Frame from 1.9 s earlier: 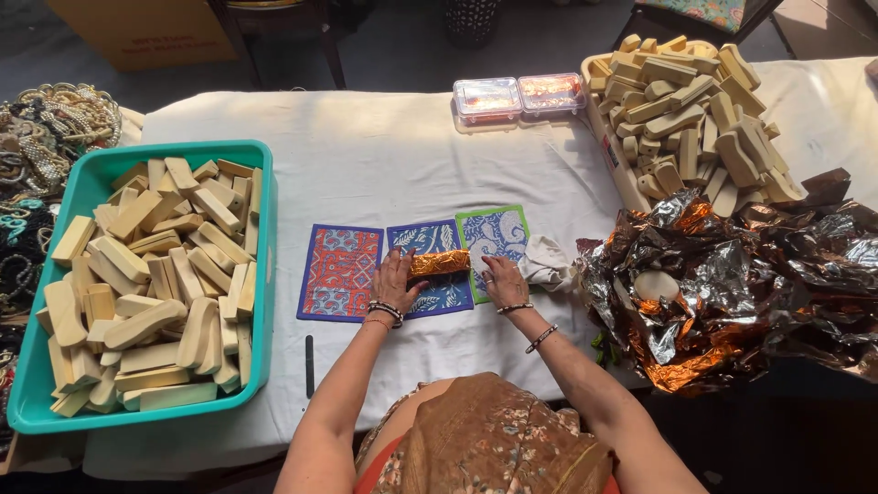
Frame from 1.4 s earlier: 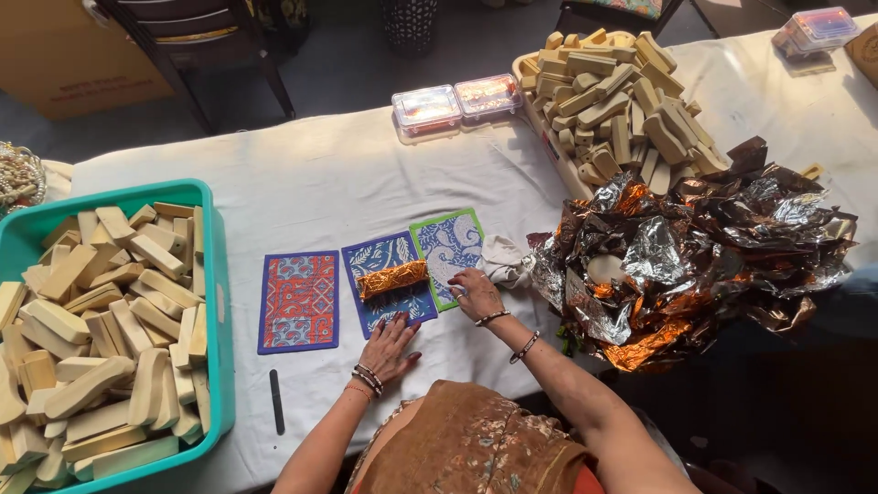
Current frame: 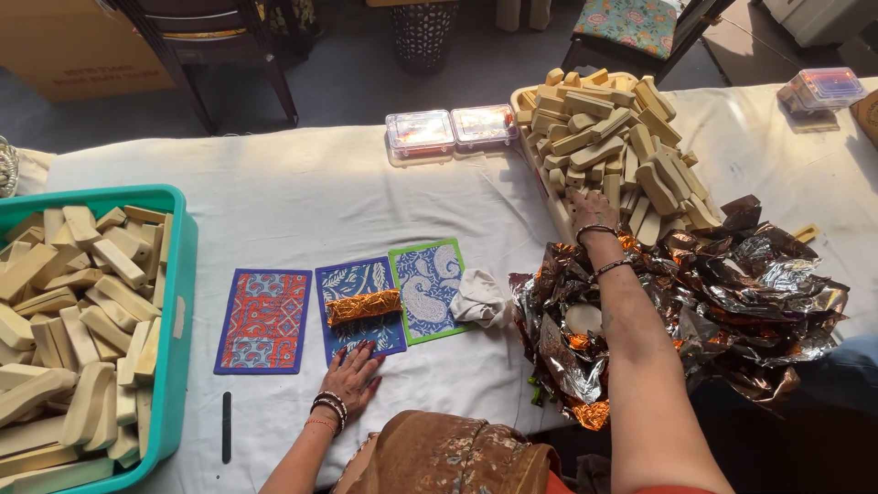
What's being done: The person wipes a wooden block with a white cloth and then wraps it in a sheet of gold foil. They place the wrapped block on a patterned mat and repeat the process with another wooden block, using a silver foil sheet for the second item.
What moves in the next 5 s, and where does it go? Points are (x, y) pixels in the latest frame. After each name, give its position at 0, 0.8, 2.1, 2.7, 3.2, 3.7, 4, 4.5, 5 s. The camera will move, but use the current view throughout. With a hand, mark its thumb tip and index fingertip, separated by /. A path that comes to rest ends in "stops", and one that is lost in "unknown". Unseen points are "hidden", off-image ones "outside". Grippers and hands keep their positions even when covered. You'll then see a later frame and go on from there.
gold foil-wrapped block: (364, 307) (364, 307) (364, 307) (364, 307) (345, 306) (347, 304) (368, 282) (396, 304) (366, 315)
white cloth: (479, 298) (479, 298) (406, 277) (341, 331) (324, 396) stops
wooden block: hidden (399, 330) (408, 316) (355, 299) (323, 346) (321, 347) (319, 349) (352, 320) (322, 358)
wooden block: hidden (420, 332) (379, 361) stops
left hand: (378, 377)/(381, 354) (375, 379)/(378, 354) (402, 301)/(415, 301) (344, 305)/(371, 302) (338, 358)/(329, 356) (337, 358)/(329, 355) (337, 359)/(328, 355) (364, 318)/(361, 300) (345, 320)/(361, 293)
right hand: (579, 211)/(573, 199) (398, 364)/(404, 341) (418, 255)/(413, 254) (357, 317)/(360, 309) (370, 318)/(357, 286) (374, 307)/(357, 288) (381, 305)/(382, 279) (411, 301)/(394, 305) (391, 311)/(364, 312)

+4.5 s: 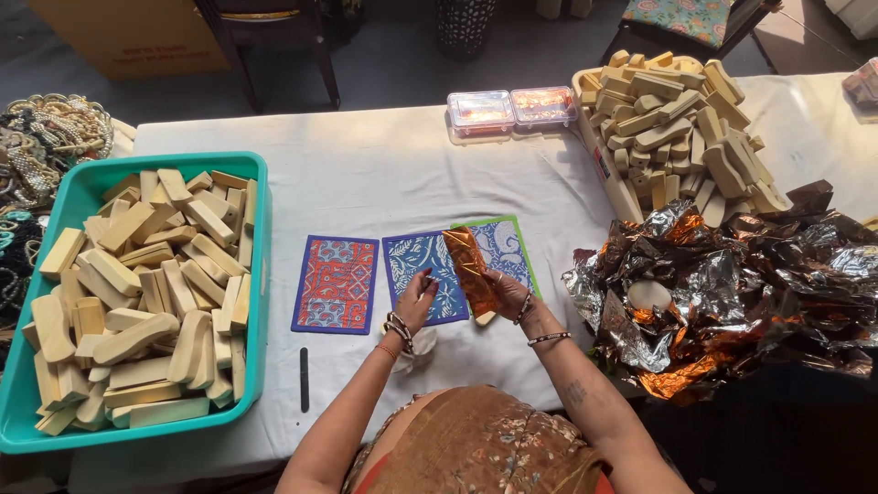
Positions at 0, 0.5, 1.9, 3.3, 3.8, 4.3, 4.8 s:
gold foil-wrapped block: (469, 270) (450, 276) (421, 267) (515, 259) (552, 267) (557, 269) (547, 267)
wooden block: (424, 285) (416, 310) (416, 310) (416, 310) (416, 310) (419, 306) (411, 308)
left hand: (434, 284)/(429, 268) (432, 279)/(444, 257) (417, 262)/(414, 255) (410, 266)/(406, 259) (406, 284)/(409, 280) (406, 306)/(392, 293) (407, 322)/(396, 307)
right hand: (484, 268)/(464, 272) (473, 273)/(445, 274) (446, 275)/(433, 258) (522, 267)/(521, 262) (563, 273)/(551, 276) (547, 291)/(561, 297) (503, 306)/(515, 294)

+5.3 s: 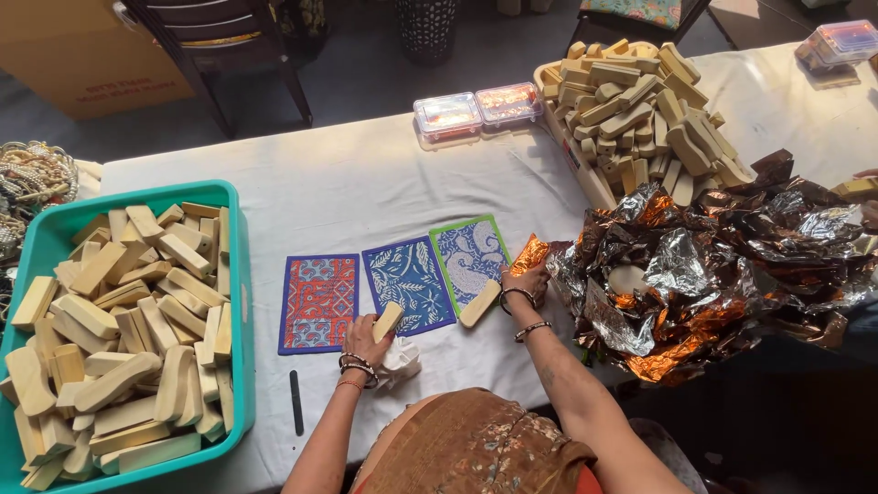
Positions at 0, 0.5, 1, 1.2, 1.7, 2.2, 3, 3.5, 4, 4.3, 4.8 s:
gold foil-wrapped block: (528, 255) (509, 269) stops
white cloth: (401, 361) (401, 361) (402, 323) (389, 290) (411, 227) (366, 246) (413, 232) (373, 276) (361, 298) (413, 243) (411, 258)
wooden block: (387, 321) (379, 321) (363, 310) (374, 300) (388, 289) (386, 297) (402, 275) (398, 282) (395, 290) (393, 294) (415, 311)
left hand: (392, 333)/(377, 316) (390, 329)/(375, 316) (366, 301)/(373, 299) (374, 284)/(388, 281) (402, 266)/(418, 276) (384, 260)/(406, 260) (417, 275)/(423, 266) (402, 275)/(414, 274) (383, 274)/(403, 263) (401, 273)/(414, 275) (418, 280)/(431, 294)
right hand: (501, 266)/(547, 261) (502, 274)/(536, 247) (402, 317)/(401, 300) (404, 281)/(399, 262) (423, 212)/(417, 211) (375, 254)/(368, 249) (425, 214)/(418, 221) (391, 265)/(384, 253) (381, 294)/(367, 278) (415, 232)/(407, 228) (419, 247)/(416, 249)

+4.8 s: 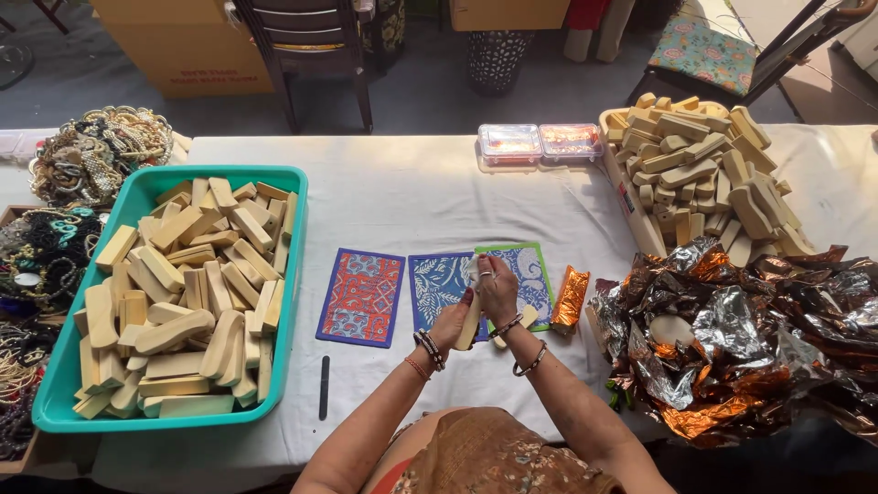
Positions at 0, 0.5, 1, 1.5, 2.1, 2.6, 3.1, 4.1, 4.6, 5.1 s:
white cloth: (477, 269) (507, 328) (470, 330) (454, 314) (459, 309) (482, 291) (499, 255) (492, 252) (467, 282) (446, 317)
wooden block: (469, 321) (432, 302) (419, 316) stops
wooden block: (517, 324) (517, 324) (498, 304) (481, 287) (492, 299) (468, 306) (471, 290) (475, 321) (474, 303) (472, 285)
left hand: (469, 292)/(477, 309) (431, 320)/(424, 292) (479, 350)/(465, 303) (480, 313)/(483, 302) (473, 301)/(482, 295) (455, 276)/(472, 271) (462, 278)/(463, 276) (480, 297)/(488, 311) (462, 286)/(482, 287) (472, 290)/(480, 279)
right hand: (480, 260)/(476, 262) (504, 348)/(502, 317) (479, 338)/(465, 315) (449, 314)/(444, 299) (455, 308)/(451, 292) (482, 284)/(475, 263) (511, 243)/(501, 239) (495, 246)/(483, 250) (466, 279)/(458, 270) (453, 310)/(443, 290)

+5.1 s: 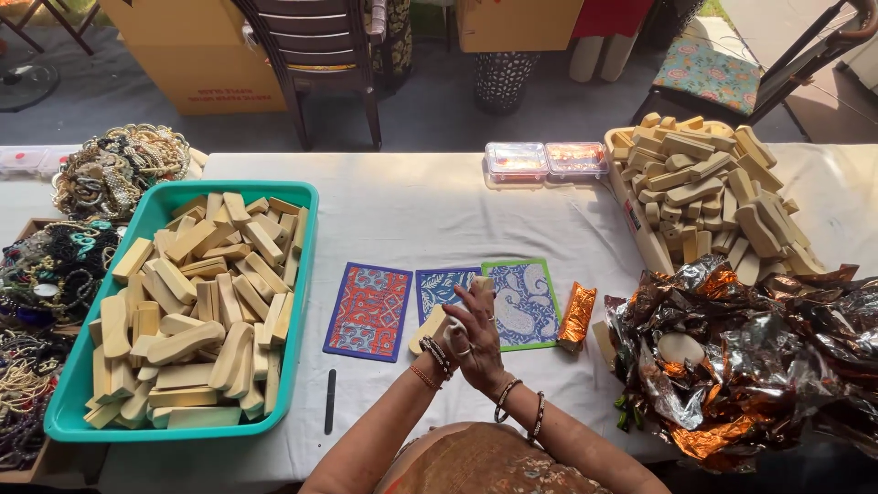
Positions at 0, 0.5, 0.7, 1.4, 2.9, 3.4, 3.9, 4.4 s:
white cloth: (454, 327) (510, 275) (447, 320) (463, 306) (482, 279) (464, 304) (490, 301) (508, 276)
wooden block: (481, 291) (466, 316) (472, 292) hidden (471, 317) stops
left hand: (479, 300)/(487, 290) (459, 291)/(475, 296) (471, 304)/(481, 299) (485, 317)/(482, 299) (467, 293)/(483, 308) (471, 294)/(482, 300) stops
right hand: (461, 320)/(451, 299) (520, 262)/(507, 264) (461, 305)/(455, 297) (455, 307)/(451, 302) (490, 267)/(484, 265) (460, 298)/(454, 287) (505, 292)/(496, 282) (519, 261)/(509, 263)

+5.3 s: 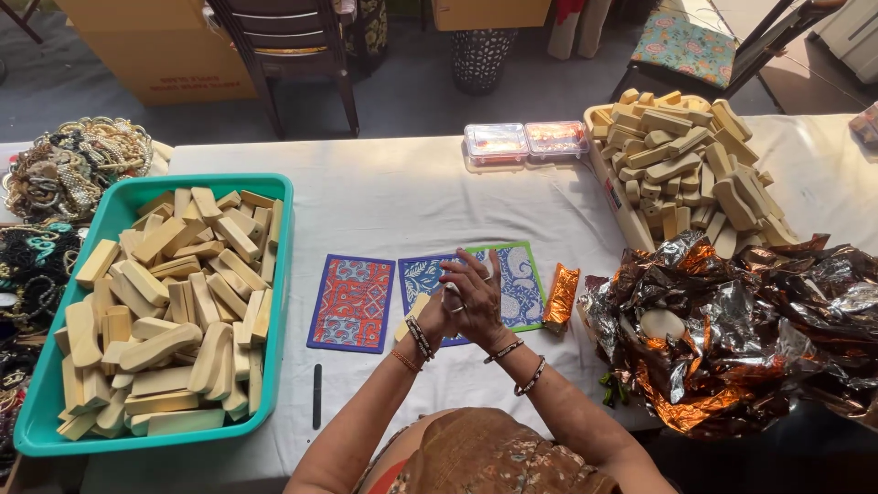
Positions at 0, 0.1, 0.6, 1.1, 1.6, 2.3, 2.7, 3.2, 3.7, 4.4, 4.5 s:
white cloth: (451, 290) (458, 281) (449, 308) (493, 328) (509, 323) (477, 272) (519, 309) (500, 348) (509, 311) hidden hidden
wooden block: (455, 319) (454, 320) (439, 311) (428, 305) (433, 302) (433, 309) stops
crumpled silver foil sheet: hidden hidden hidden hidden hidden (745, 310) (791, 311) (514, 298) (408, 253) (412, 259) (428, 273)
left hand: (459, 290)/(469, 285) (459, 289)/(472, 290) (457, 310)/(465, 317) (433, 322)/(420, 301) (430, 320)/(422, 300) (466, 298)/(472, 270) (507, 358)/(516, 310) (499, 283)/(507, 274) (397, 271)/(390, 259) (404, 283)/(410, 262) (418, 285)/(424, 265)
right hand: (445, 288)/(440, 282) (453, 275)/(449, 271) (447, 311)/(443, 300) (488, 340)/(493, 314) (517, 320)/(527, 300) (710, 336)/(731, 317) (770, 293)/(784, 284) (526, 289)/(527, 265) (500, 340)/(494, 320) (522, 345)/(535, 317) (498, 324)/(511, 299)

